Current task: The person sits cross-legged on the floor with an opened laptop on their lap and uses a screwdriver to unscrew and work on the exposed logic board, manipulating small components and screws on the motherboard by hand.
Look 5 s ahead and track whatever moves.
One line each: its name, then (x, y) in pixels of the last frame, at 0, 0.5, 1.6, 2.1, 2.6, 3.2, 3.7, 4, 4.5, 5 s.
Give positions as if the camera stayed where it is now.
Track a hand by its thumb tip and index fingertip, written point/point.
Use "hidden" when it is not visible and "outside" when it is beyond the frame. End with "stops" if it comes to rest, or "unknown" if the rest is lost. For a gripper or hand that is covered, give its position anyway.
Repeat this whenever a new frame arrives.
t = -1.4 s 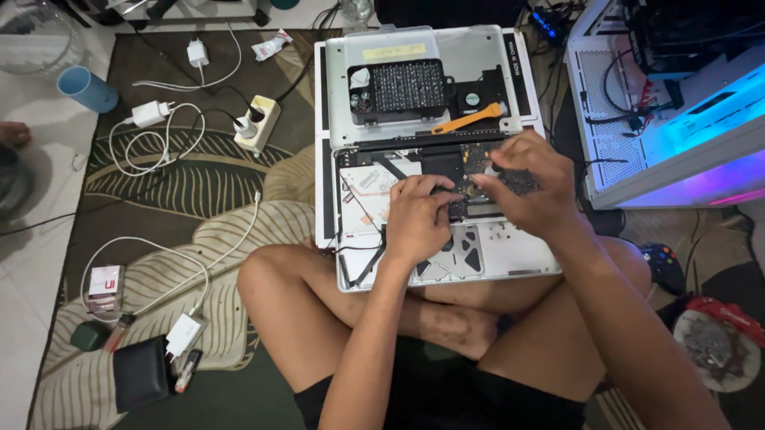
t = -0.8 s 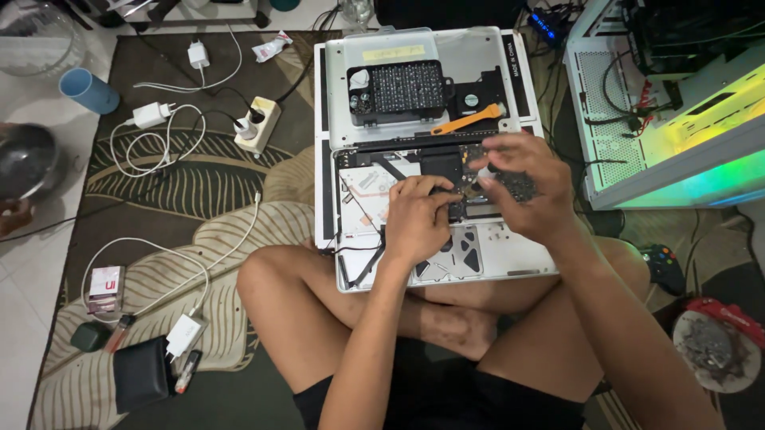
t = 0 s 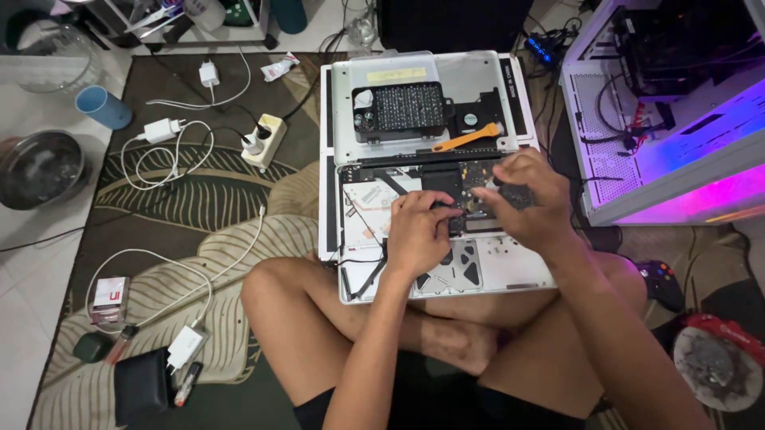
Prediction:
black and white screwdriver: (490, 185) (481, 187) (483, 184) (481, 182) (484, 182) (486, 180) (481, 183) (480, 180) (473, 190) (476, 185)
right hand: (478, 189)/(496, 175) (471, 189)/(482, 175) (473, 189)/(488, 170) (472, 185)/(485, 166) (479, 191)/(489, 167) (478, 190)/(488, 164) (470, 192)/(481, 166) (469, 187)/(480, 165) (468, 195)/(474, 173) (463, 185)/(481, 169)

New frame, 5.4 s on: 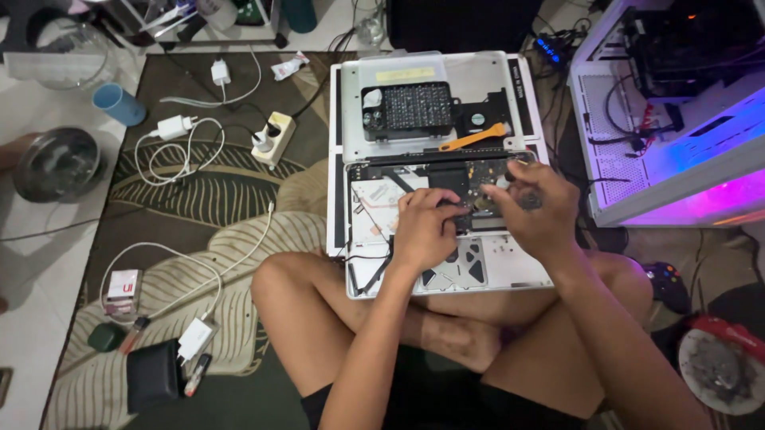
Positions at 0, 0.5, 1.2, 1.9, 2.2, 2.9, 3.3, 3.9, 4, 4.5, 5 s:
black and white screwdriver: (501, 184) (504, 183) (589, 208) (590, 231) (584, 229) (592, 232) (597, 232) (592, 235) stops
left hand: (450, 224)/(466, 216) (450, 225)/(466, 220) (448, 229)/(473, 217) (445, 236)/(469, 225) (443, 235)/(469, 225) (534, 260)/(527, 239) (539, 256)/(535, 256) (533, 255)/(529, 255) (531, 255)/(531, 253) (535, 256)/(537, 254) (531, 257)/(530, 257)
right hand: (487, 188)/(509, 168) (489, 185)/(512, 164) (609, 202)/(637, 190) (604, 224)/(643, 213) (600, 223)/(637, 211) (618, 221)/(652, 212) (625, 222)/(654, 211) (625, 228)/(653, 217) stops

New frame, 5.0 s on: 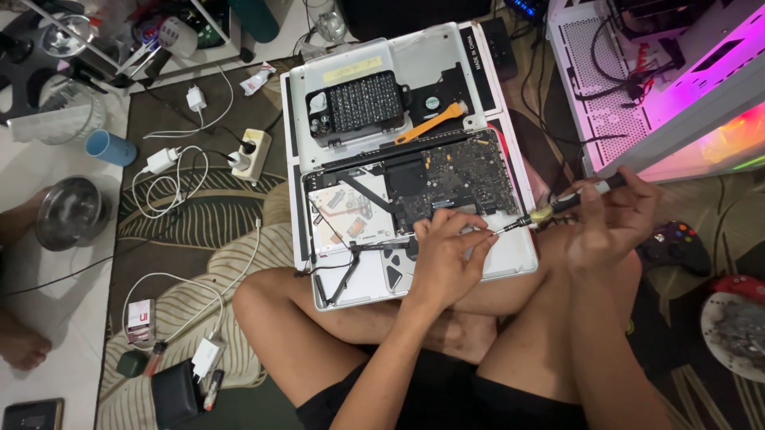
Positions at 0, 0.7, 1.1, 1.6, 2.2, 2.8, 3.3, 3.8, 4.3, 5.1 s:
black and white screwdriver: (562, 204) (562, 206) (561, 207) (561, 209) (557, 204) (561, 197) (548, 186) (502, 195) (489, 196) (474, 208)
left hand: (490, 239)/(493, 239) (491, 242)/(495, 240) (487, 242)/(492, 240) (486, 240)/(483, 238) (483, 240)/(482, 230) (462, 232)/(462, 228) (434, 248)/(431, 249) (429, 250)/(422, 233) (419, 244)/(420, 240) (418, 247)/(416, 245)
right hand: (592, 190)/(627, 175) (592, 194)/(624, 176) (581, 192)/(623, 176) (578, 198)/(623, 180) (557, 197)/(617, 170) (560, 194)/(622, 169) (544, 185)/(603, 155) (503, 191)/(549, 151) (489, 197)/(533, 156) (475, 217)/(513, 168)

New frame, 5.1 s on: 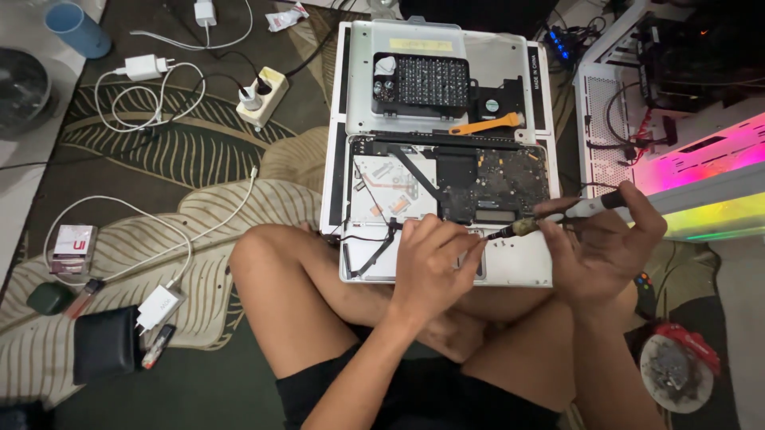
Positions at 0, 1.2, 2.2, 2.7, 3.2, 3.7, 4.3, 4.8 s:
black and white screwdriver: (557, 217) (536, 205) (558, 197) (545, 230) (522, 241) (528, 236) stops
left hand: (480, 241)/(479, 239) (472, 244)/(474, 213) (473, 235)/(473, 228) (448, 239)/(451, 231) (454, 247)/(451, 241) (468, 255)/(466, 242) (463, 255)/(459, 247) (460, 254)/(455, 249)
right hand: (548, 227)/(622, 189) (532, 211)/(587, 177) (565, 197)/(620, 172) (546, 238)/(605, 214) (523, 252)/(581, 233) (539, 237)/(593, 212) (539, 241)/(593, 217) (539, 243)/(594, 217)

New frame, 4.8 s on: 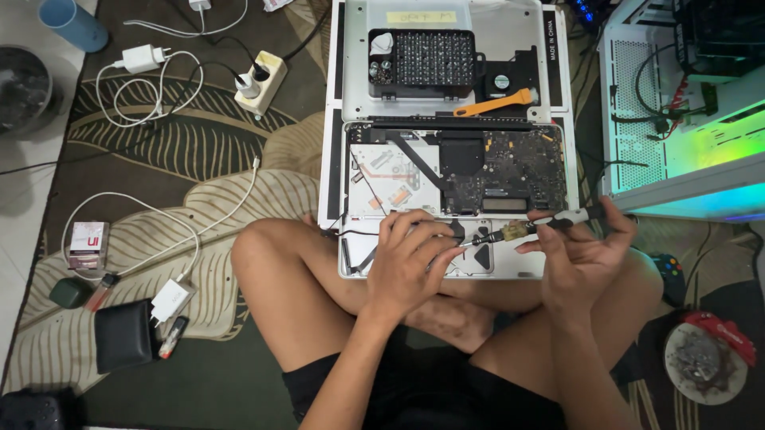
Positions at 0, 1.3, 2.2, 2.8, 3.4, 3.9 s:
black and white screwdriver: (533, 225) (510, 230) (506, 227) (529, 223) (523, 228) (520, 225)
right hand: (545, 232)/(605, 202) (513, 241)/(577, 206) (513, 242)/(574, 208) (535, 233)/(614, 206) (518, 238)/(603, 212) (510, 230)/(592, 203)

